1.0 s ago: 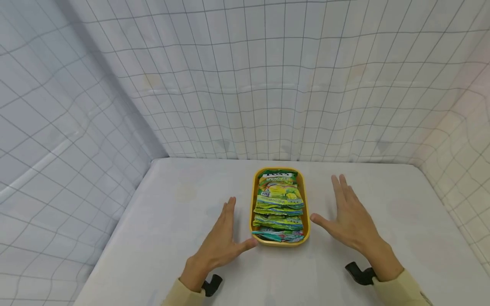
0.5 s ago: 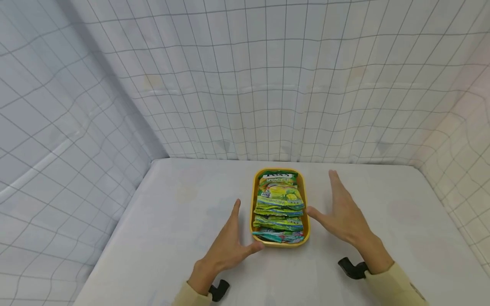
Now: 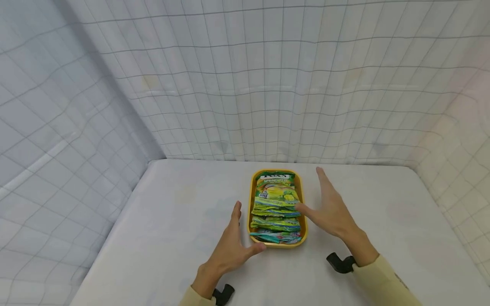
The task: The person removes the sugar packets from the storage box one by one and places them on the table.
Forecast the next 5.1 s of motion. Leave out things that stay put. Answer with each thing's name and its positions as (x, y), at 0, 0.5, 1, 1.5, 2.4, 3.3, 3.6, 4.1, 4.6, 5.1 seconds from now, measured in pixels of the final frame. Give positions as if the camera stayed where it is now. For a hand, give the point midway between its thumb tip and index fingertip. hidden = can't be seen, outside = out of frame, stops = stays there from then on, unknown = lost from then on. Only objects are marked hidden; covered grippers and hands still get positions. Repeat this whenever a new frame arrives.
left hand: (245, 219) (248, 219) (251, 217) (252, 218) stops
right hand: (299, 186) (289, 181) (282, 179) (280, 180) (277, 185) (274, 187) (270, 188) (272, 188) (274, 188) (280, 187)

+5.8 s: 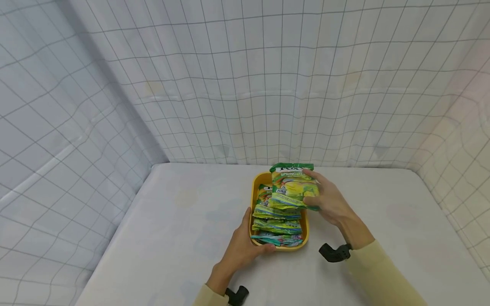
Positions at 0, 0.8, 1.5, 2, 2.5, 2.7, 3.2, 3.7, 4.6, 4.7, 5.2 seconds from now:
green Fox's candy packets: (294, 186) (318, 182) (328, 191) (323, 197) (324, 199) stops
right hand: (295, 185) (321, 182) (331, 189) (324, 194) (324, 196) (326, 192) (331, 187) (331, 182) (321, 175) (319, 174) (306, 174)

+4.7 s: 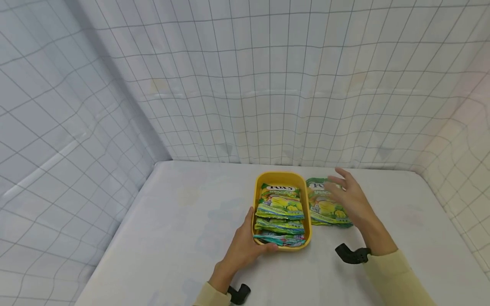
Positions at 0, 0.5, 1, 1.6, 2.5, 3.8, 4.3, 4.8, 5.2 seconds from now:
right hand: (323, 174) (310, 174) (299, 175) (285, 182) (281, 186) (277, 191) (277, 193) (281, 191) (284, 190)

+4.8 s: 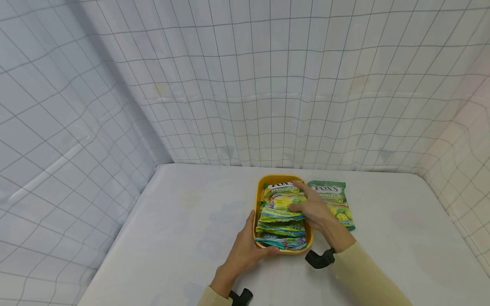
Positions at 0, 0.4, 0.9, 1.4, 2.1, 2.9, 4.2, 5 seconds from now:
green Fox's candy packets: (283, 201) (286, 200) (295, 197) (307, 197) (321, 195) (346, 193) (367, 200) (372, 204)
right hand: (282, 193) (285, 192) (295, 189) (306, 188) (318, 187) (346, 185) (367, 192) (370, 196)

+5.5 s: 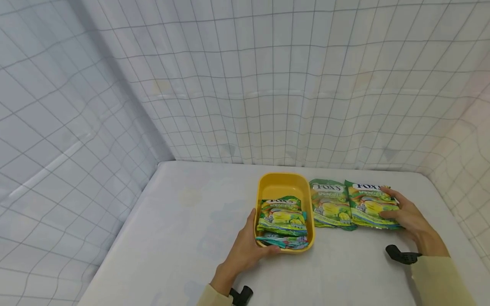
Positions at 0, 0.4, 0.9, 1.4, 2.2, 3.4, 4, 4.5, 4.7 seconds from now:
right hand: (369, 199) (369, 201) (376, 199) (375, 194) (364, 186) (332, 184) (315, 186) (298, 189) (293, 190)

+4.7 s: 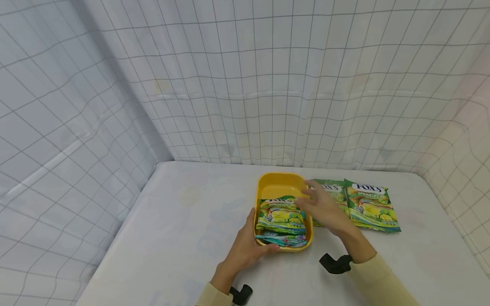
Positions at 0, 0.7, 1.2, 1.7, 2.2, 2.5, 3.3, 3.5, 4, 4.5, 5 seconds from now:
green Fox's candy packets: (281, 216) (281, 216) (279, 213) (278, 211) (278, 210) (278, 210) (279, 209) (280, 207) (289, 205) (305, 207) (321, 210)
right hand: (292, 189) (284, 192) (285, 196) (285, 197) (279, 201) (276, 199) (275, 200) (276, 199) (285, 196) (302, 198) (319, 201)

